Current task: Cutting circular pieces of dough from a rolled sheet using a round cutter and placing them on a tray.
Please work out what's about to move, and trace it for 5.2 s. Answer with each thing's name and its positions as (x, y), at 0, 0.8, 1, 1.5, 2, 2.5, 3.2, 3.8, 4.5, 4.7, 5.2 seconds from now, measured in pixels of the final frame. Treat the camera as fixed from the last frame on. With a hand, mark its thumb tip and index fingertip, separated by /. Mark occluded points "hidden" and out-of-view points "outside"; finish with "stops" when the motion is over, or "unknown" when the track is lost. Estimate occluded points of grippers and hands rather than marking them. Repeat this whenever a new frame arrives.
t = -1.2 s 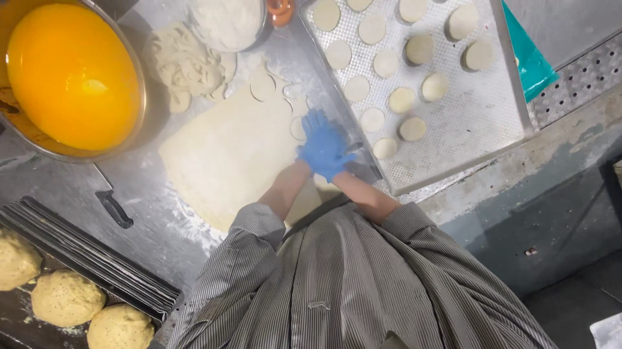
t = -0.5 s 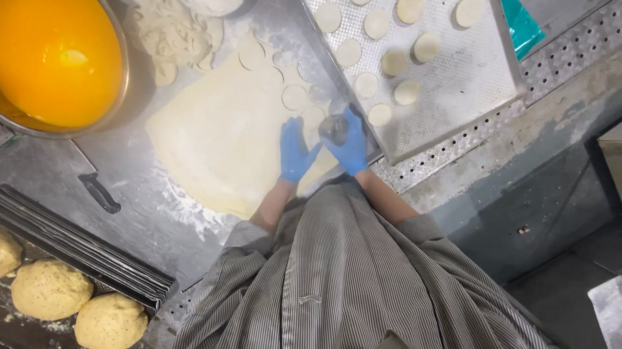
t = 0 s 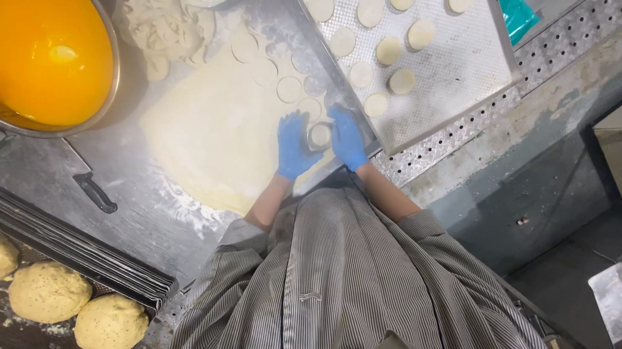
round metal cutter: (321, 136) (341, 142) (347, 144) (325, 163) (322, 117) (319, 63) (275, 16) stops
dough disc: (245, 47) (245, 47) (245, 47) (245, 47) (245, 47) (245, 47) (230, 70) (219, 86) (366, 83) (430, 69) hidden
dough disc: (263, 71) (263, 71) (263, 71) (263, 71) (263, 71) (263, 71) (263, 71) (264, 77) (434, 71) (436, 63) (427, 81)
left hand: (328, 150)/(307, 115) (339, 146)/(334, 130) (321, 160)/(303, 140) (332, 175)/(312, 146) (351, 162)/(340, 148) (256, 67)/(254, 58) (247, 42)/(244, 47) (224, 90)/(216, 89) (340, 82)/(340, 77) (398, 78)/(394, 59) (267, 87)/(265, 83)
right hand: (336, 126)/(332, 107) (313, 144)/(317, 129) (337, 146)/(359, 125) (342, 158)/(336, 138) (311, 156)/(312, 138) (306, 74)/(326, 43) (278, 53)/(276, 47) (264, 79)/(268, 75) (413, 64)/(428, 51) (430, 63)/(439, 51) (330, 74)/(326, 66)

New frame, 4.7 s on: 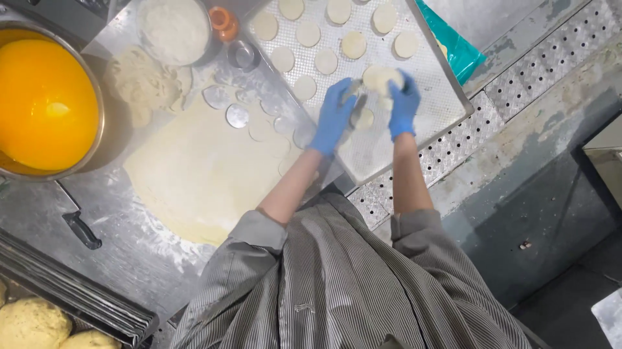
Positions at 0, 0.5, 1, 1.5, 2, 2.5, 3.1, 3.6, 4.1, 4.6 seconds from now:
dough disc: (389, 81) (383, 99) stops
dough disc: (260, 130) (260, 130) (239, 147) (215, 167) (328, 166) (345, 163) (368, 158) stops
dough disc: (284, 136) (284, 136) (284, 136) (284, 136) (284, 148) (284, 161) (372, 136) (391, 127) stops
dough disc: (291, 167) (291, 167) (291, 167) (291, 167) (291, 167) (291, 167) (291, 167) (291, 167) (291, 167) (304, 158)
left hand: (353, 99)/(348, 82) (240, 118)/(238, 115) (253, 129)/(244, 127) (227, 163)/(223, 160) (265, 155)/(269, 145) (277, 161)/(272, 150) (273, 163)/(269, 158) (295, 154)/(290, 151) (289, 161)/(284, 162) (297, 170)/(286, 171)
right hand: (391, 81)/(398, 69) (297, 101)/(293, 94) (279, 135)/(281, 132) (327, 168)/(326, 164) (327, 157)/(327, 145) (329, 162)/(330, 147) (374, 139)/(383, 126) (306, 152)/(302, 145) (298, 155)/(293, 149) (306, 163)/(303, 156)

